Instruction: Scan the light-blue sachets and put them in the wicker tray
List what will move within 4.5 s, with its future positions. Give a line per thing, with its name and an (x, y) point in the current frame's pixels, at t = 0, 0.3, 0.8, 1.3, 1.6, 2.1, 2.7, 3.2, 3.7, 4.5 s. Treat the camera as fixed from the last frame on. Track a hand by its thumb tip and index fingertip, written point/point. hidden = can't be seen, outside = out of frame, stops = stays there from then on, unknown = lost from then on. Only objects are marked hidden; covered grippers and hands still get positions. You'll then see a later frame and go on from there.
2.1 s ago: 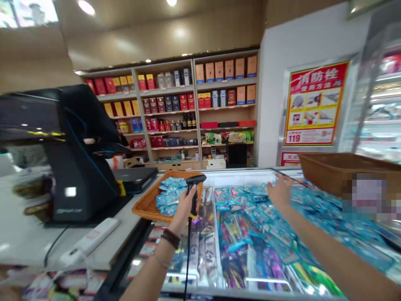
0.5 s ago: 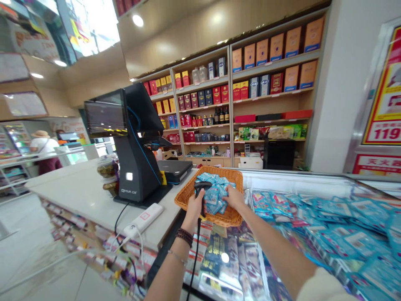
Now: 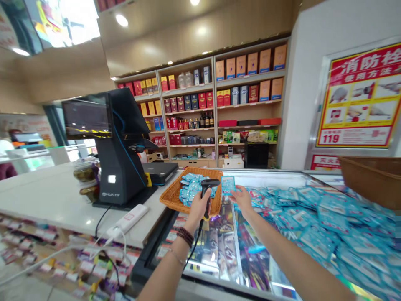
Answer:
black handheld barcode scanner: (207, 189) (226, 190) (239, 189) (261, 198) (240, 191) (184, 188) (183, 192) (197, 195) (189, 199) (213, 194)
light-blue sachet: (228, 186) (241, 187) (253, 189) (326, 198) hidden hidden hidden hidden hidden hidden
light-blue sachet: hidden hidden hidden hidden hidden hidden (199, 195) (208, 195) (204, 199) (231, 180)
left hand: (213, 186)/(209, 198) (232, 188)/(228, 200) (246, 189)/(240, 201) (271, 197)/(264, 211) (247, 189)/(242, 201) (189, 183)/(186, 195) (188, 189)/(186, 202) (202, 193)/(199, 205) (194, 197)/(191, 210) (220, 194)/(214, 207)
right hand: (226, 187)/(230, 186) (241, 191)/(246, 189) (254, 193)/(259, 191) (329, 198)/(325, 191) (320, 197)/(315, 195) (221, 184)/(219, 180) (203, 191)/(201, 194) (211, 193)/(210, 190) (209, 204)/(206, 200) (230, 187)/(234, 188)

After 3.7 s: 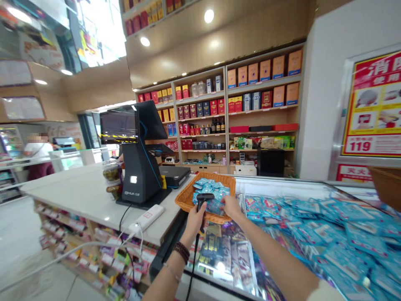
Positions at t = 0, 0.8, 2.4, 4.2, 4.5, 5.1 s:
black handheld barcode scanner: (203, 202) (227, 199) (270, 201) (243, 196) (251, 198) (274, 208)
light-blue sachet: (217, 204) (244, 186) (352, 211) hidden hidden hidden
light-blue sachet: hidden hidden hidden (261, 196) (267, 198) (317, 210)
left hand: (208, 200)/(204, 213) (234, 199)/(228, 212) (277, 198)/(270, 209) (250, 196)/(244, 208) (258, 199)/(252, 213) (283, 207)/(273, 219)
right hand: (221, 209)/(219, 205) (243, 193)/(248, 194) (357, 211)/(355, 210) (263, 190)/(264, 193) (269, 191)/(269, 194) (322, 202)/(319, 203)

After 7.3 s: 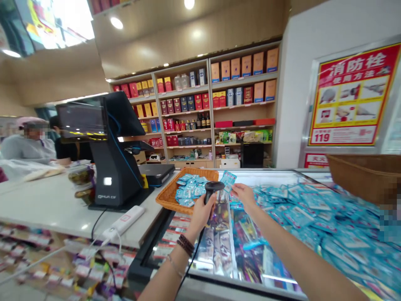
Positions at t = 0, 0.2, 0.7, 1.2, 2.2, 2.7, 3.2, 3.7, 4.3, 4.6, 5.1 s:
black handheld barcode scanner: (211, 191) (223, 192) (232, 194) (247, 193) (183, 191) (182, 192) (193, 194) (221, 188) (236, 188) (239, 188) (255, 197)
light-blue sachet: (228, 180) (238, 180) hidden hidden hidden hidden hidden hidden hidden hidden hidden
light-blue sachet: hidden hidden hidden hidden hidden (201, 195) (217, 186) (241, 185) (253, 185) (257, 184) (310, 195)
left hand: (217, 192)/(212, 204) (230, 194)/(223, 205) (240, 194)/(233, 206) (254, 191)/(248, 203) (188, 187)/(184, 199) (187, 188)/(184, 199) (199, 191)/(196, 203) (228, 188)/(224, 201) (243, 188)/(237, 201) (247, 188)/(241, 201) (264, 195)/(257, 206)
right hand: (227, 184)/(233, 186) (237, 184)/(244, 185) unknown

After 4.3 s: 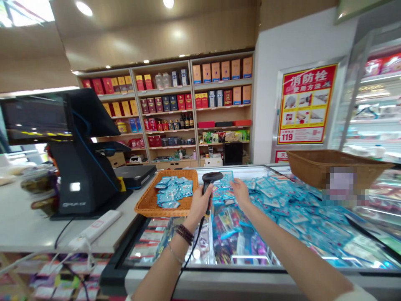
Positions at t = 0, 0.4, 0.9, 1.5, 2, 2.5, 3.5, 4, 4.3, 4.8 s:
black handheld barcode scanner: (209, 183) (212, 183) (227, 190) (163, 185) (157, 191) (157, 191) (208, 192) (211, 192) (214, 192) (225, 186)
light-blue sachet: (227, 180) (230, 179) (272, 185) hidden hidden hidden hidden hidden hidden hidden
light-blue sachet: hidden hidden hidden hidden hidden (189, 192) (222, 177) (224, 178) hidden hidden
left hand: (214, 182)/(211, 195) (217, 182)/(214, 194) (233, 187)/(228, 198) (169, 181)/(169, 192) (162, 188)/(160, 200) (164, 187)/(162, 199) (213, 191)/(211, 204) (217, 192)/(214, 204) (220, 190)/(216, 202) (230, 183)/(226, 195)
right hand: (228, 180)/(230, 180) (231, 178)/(232, 179) (276, 184)/(275, 181) (194, 185)/(191, 179) (168, 203)/(170, 194) (191, 191)/(191, 186) (222, 178)/(229, 181) (224, 178)/(232, 182) unknown

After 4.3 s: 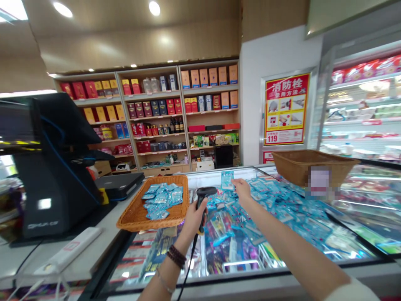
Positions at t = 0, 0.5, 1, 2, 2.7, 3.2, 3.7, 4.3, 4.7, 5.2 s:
black handheld barcode scanner: (203, 198) (214, 192) (151, 195) (170, 204) (198, 203) (205, 201) (210, 190) (147, 201) (152, 202) (152, 203)
light-blue sachet: hidden hidden hidden (191, 190) (212, 186) (231, 186) hidden hidden hidden hidden
left hand: (209, 196)/(206, 209) (219, 188)/(216, 201) (157, 190)/(157, 202) (173, 202)/(172, 215) (202, 204)/(200, 218) (210, 198)/(206, 211) (214, 185)/(212, 197) (154, 195)/(152, 209) (159, 197)/(155, 211) (158, 197)/(155, 211)

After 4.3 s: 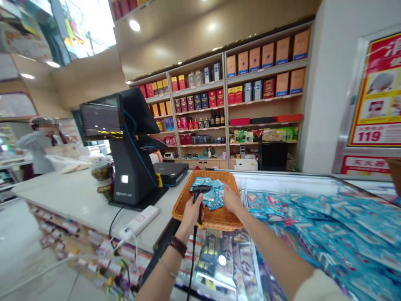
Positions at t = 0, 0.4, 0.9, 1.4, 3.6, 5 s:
black handheld barcode scanner: (198, 195) (203, 197) (202, 198) (237, 202) (194, 190) (242, 200)
light-blue sachet: hidden (218, 201) (219, 204) (256, 197) hidden hidden
left hand: (205, 191)/(202, 205) (209, 193)/(205, 207) (209, 194)/(205, 207) (245, 199)/(239, 213) (200, 186)/(200, 199) (252, 199)/(246, 208)
right hand: (225, 196)/(222, 188) (220, 203)/(220, 199) (219, 205)/(219, 197) (258, 197)/(259, 199) (212, 200)/(214, 196) unknown

